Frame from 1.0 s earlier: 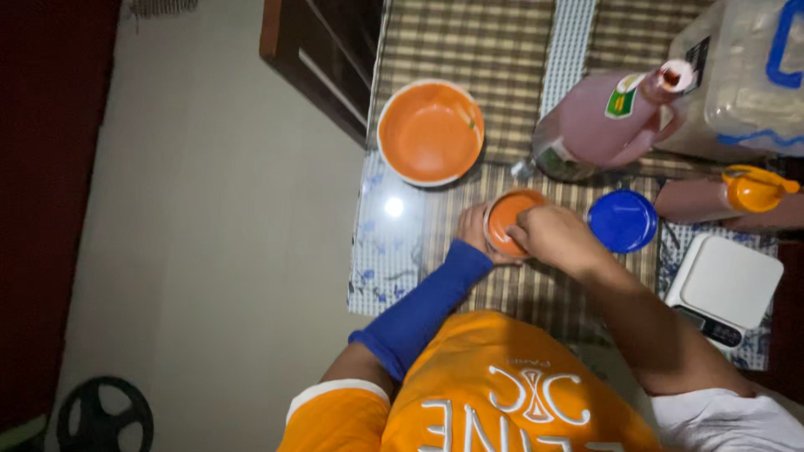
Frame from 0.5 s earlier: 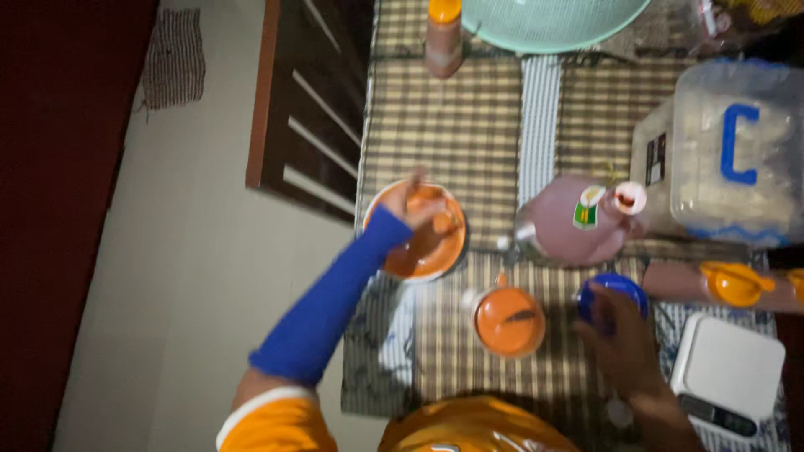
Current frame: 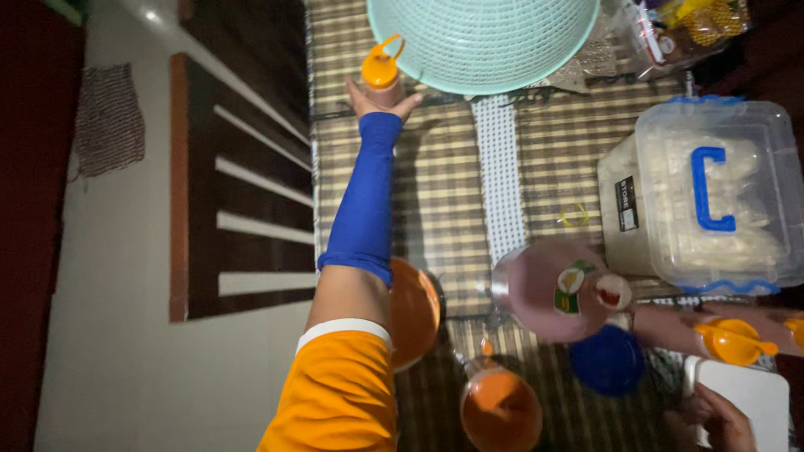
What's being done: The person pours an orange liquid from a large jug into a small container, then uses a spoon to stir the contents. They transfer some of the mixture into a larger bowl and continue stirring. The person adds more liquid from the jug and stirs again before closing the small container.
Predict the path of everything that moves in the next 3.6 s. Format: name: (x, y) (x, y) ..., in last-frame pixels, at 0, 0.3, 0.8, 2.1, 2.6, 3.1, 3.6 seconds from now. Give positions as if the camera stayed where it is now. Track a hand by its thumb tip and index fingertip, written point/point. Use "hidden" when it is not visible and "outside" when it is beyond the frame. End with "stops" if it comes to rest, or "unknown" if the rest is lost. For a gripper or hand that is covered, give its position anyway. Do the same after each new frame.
translucent squeeze bottle: (383, 90) (384, 106) (418, 221) outside outside outside outside
orange nozzle cap: (381, 68) (382, 83) (408, 172) outside outside outside outside
left hand: (418, 99)/(346, 75) (412, 96)/(351, 73) (430, 193)/(392, 131) outside outside outside outside
right hand: (662, 404)/(687, 367) (744, 403)/(704, 369) (677, 431)/(716, 397) outside outside outside outside

